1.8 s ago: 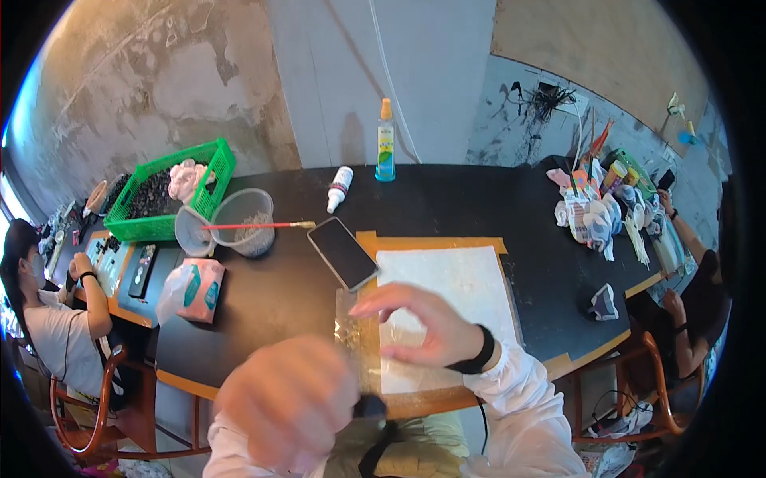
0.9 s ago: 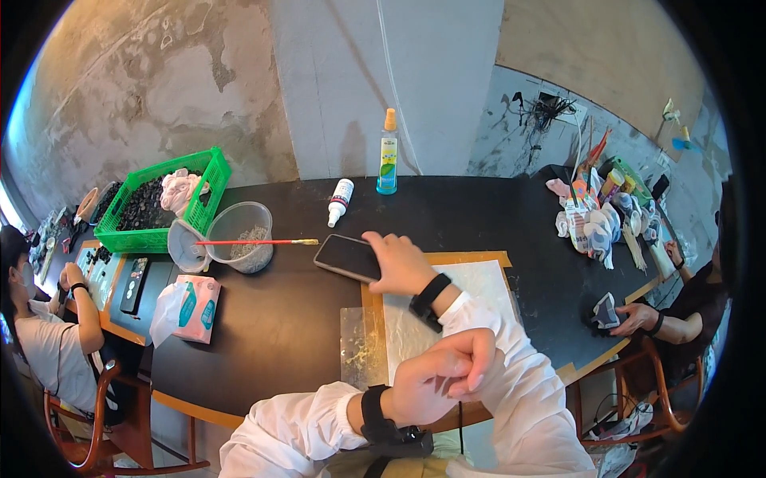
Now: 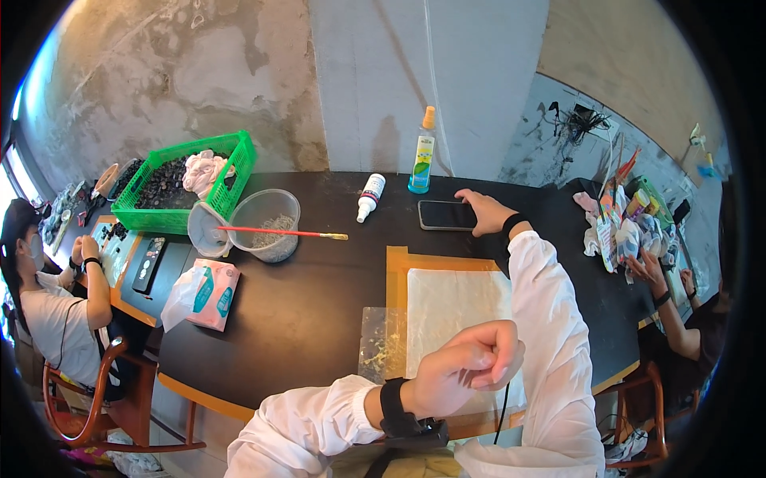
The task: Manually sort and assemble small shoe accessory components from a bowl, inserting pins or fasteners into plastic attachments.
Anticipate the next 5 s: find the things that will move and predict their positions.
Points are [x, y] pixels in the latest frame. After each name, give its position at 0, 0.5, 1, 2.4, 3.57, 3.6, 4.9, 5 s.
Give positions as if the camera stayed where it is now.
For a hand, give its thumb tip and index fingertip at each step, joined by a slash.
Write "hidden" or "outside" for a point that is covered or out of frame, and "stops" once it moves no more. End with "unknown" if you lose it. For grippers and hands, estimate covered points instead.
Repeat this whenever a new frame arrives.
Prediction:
white earbud case: hidden hidden hidden hidden outside outside [470, 217] [476, 221]
left hand: [488, 360]/[487, 373] outside [320, 464]/[310, 454] [441, 453]/[451, 449] [443, 464]/[449, 462] [443, 465]/[449, 463] outside outside
right hand: [474, 234]/[456, 195] [450, 389]/[428, 380] [432, 471]/[431, 463] [450, 471]/[459, 466] outside outside [471, 224]/[474, 209] [480, 224]/[483, 224]

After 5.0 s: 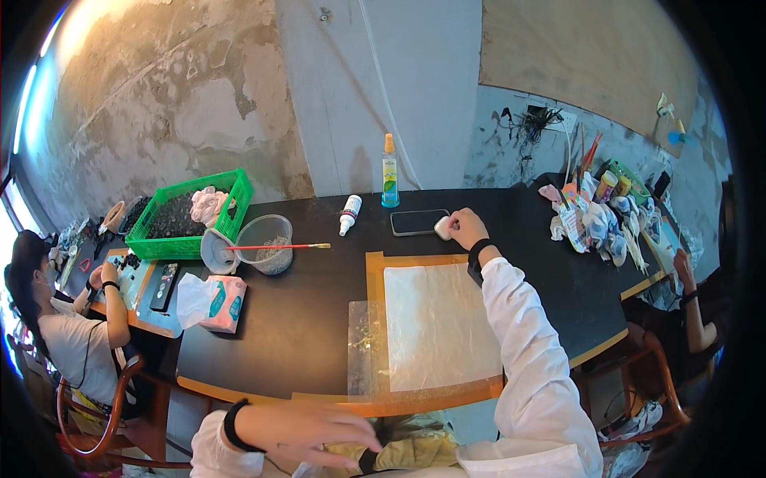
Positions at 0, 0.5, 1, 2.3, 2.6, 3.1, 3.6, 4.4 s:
left hand: [357, 464]/[379, 443] [369, 263]/[372, 265] [404, 295]/[403, 273] [343, 255]/[347, 256] [309, 246]/[320, 246] [315, 248]/[321, 244] [323, 250]/[324, 241] [322, 249]/[327, 245]
right hand: [448, 229]/[451, 228] [408, 279]/[404, 271] [398, 293]/[390, 278] [401, 287]/[392, 264] [396, 301]/[383, 292] [395, 301]/[384, 295] unknown

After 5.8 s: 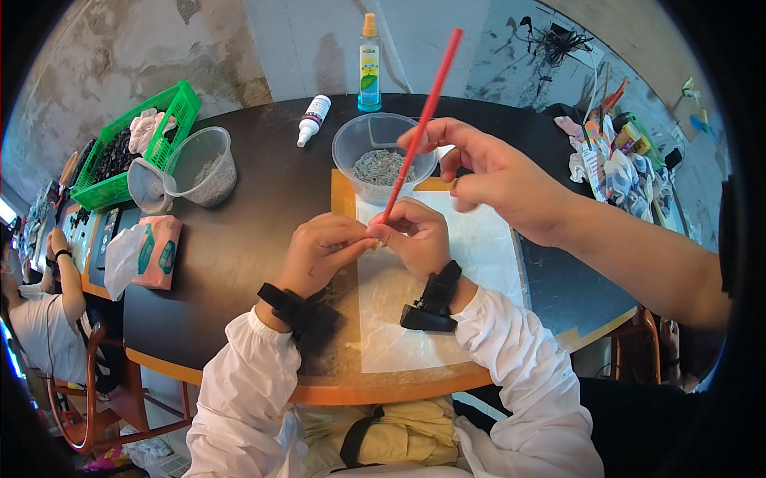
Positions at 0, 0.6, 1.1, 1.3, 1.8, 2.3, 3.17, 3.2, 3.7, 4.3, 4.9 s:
clear plastic bowl: [202, 167] [202, 167] [202, 167] [202, 167] [202, 167] [202, 167] [202, 167] [202, 167] [202, 167] [204, 162] [295, 136]
clear plastic bowl of gray pins: [383, 159] [383, 159] [383, 159] [383, 159] [383, 159] [383, 159] [368, 180] [371, 181] [355, 179] [369, 178] [369, 180]
left hand: [367, 244]/[370, 237] [354, 225]/[356, 225] [328, 206]/[332, 230] [318, 210]/[321, 232] [321, 206]/[326, 228] [331, 204]/[339, 219] [337, 228]/[314, 182] [348, 234]/[320, 180] [366, 234]/[313, 160] [232, 180]/[193, 184] [296, 189]/[262, 159]
right hand: [370, 228]/[376, 225] [365, 234]/[365, 219] [354, 232]/[351, 228] [343, 237]/[343, 235] [366, 227]/[363, 220] [404, 208]/[397, 196] [395, 228]/[385, 222] [396, 229]/[384, 224] [393, 227]/[380, 231] [382, 227]/[424, 157] [374, 230]/[405, 164]

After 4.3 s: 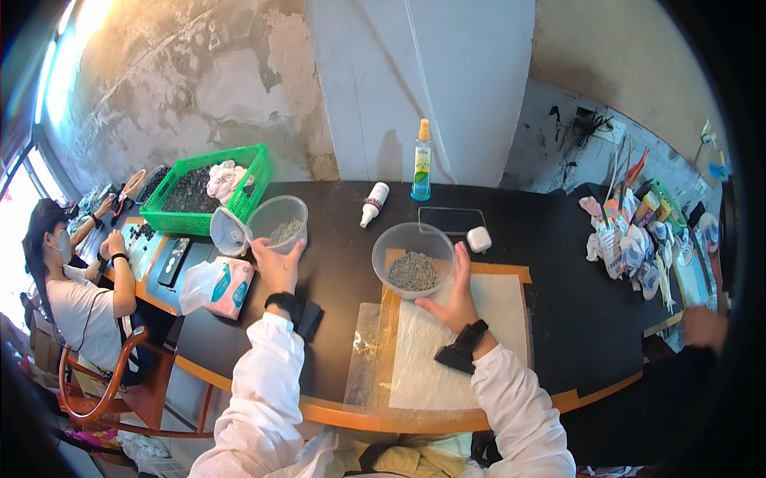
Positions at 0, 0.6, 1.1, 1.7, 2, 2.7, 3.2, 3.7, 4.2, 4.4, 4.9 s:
clear plastic bowl: [279, 225] [362, 225] [384, 226] [408, 236] [392, 214] [286, 217] stops
clear plastic bowl of gray pins: [413, 261] [413, 261] [412, 263] [416, 267] [411, 260] [411, 261] [407, 266] [416, 288] [421, 310] stops
left hand: [300, 243]/[266, 240] [357, 263]/[336, 238] [366, 261]/[377, 253] [382, 268]/[394, 272] [378, 258]/[382, 248] [300, 230]/[261, 208] [396, 273]/[374, 237] [388, 280]/[394, 254] [393, 306]/[404, 271] stops
right hand: [418, 298]/[456, 246] [413, 300]/[442, 250] [411, 300]/[439, 249] [410, 300]/[437, 250] [411, 300]/[436, 252] [413, 300]/[439, 254] [414, 304]/[439, 263] [434, 305]/[428, 296] [404, 342]/[412, 296] [412, 336]/[417, 297] [422, 319]/[416, 303]

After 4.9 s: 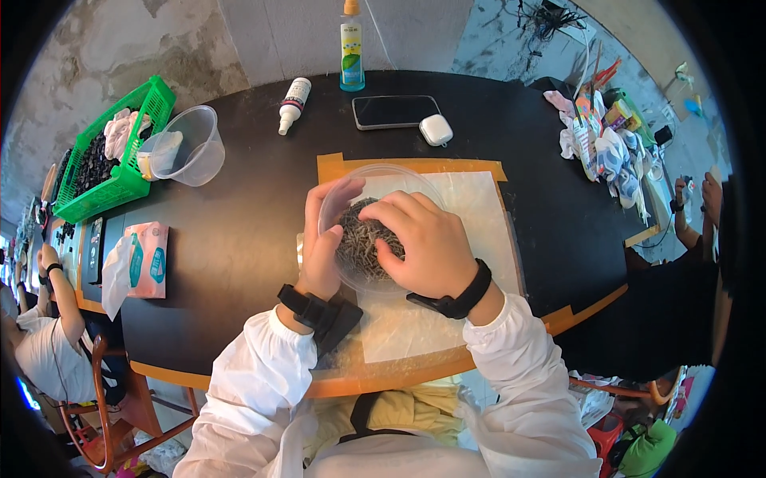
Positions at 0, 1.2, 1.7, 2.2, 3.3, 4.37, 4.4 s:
left hand: [339, 230]/[345, 179] [361, 220]/[353, 203] [348, 204]/[342, 203] [354, 208]/[346, 206] [352, 206]/[342, 207] [352, 216]/[346, 212] [353, 216]/[347, 212]
right hand: [384, 243]/[373, 223] [378, 213]/[382, 207] [380, 216]/[386, 212] [380, 214]/[386, 211] [378, 217]/[382, 214] [382, 214]/[382, 209] [383, 213]/[383, 207]

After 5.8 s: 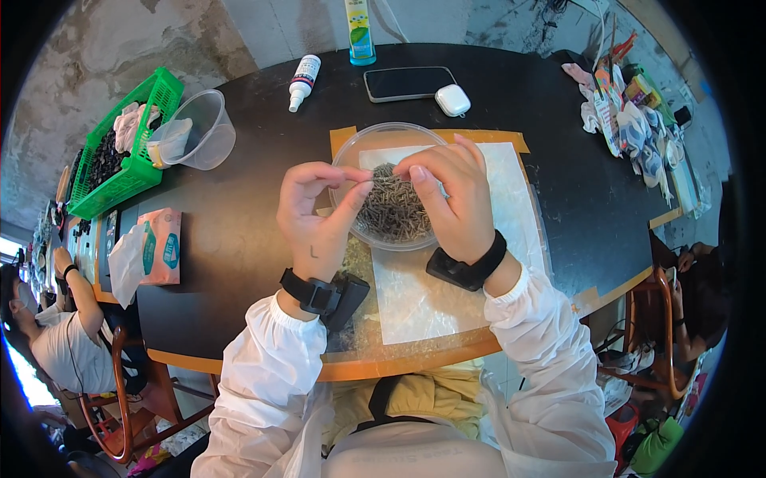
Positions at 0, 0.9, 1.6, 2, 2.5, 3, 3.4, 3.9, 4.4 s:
small gray pin: [383, 178] [385, 179] [377, 184] [381, 188] [385, 186] [388, 192] [388, 204] [389, 211] [384, 213]
left hand: [365, 187]/[339, 174] [373, 188]/[341, 161] [363, 182]/[346, 173] [371, 187]/[363, 193] [376, 192]/[364, 187] [379, 197]/[367, 194] [384, 208]/[369, 203] [383, 214]/[372, 209] [375, 213]/[370, 209]
right hand: [402, 178]/[406, 179] [400, 183]/[404, 179] [400, 185]/[405, 180] [396, 191]/[403, 185] [394, 189]/[405, 185] [392, 199]/[402, 191] [389, 209]/[404, 205] [388, 216]/[402, 209] [387, 219]/[401, 206]

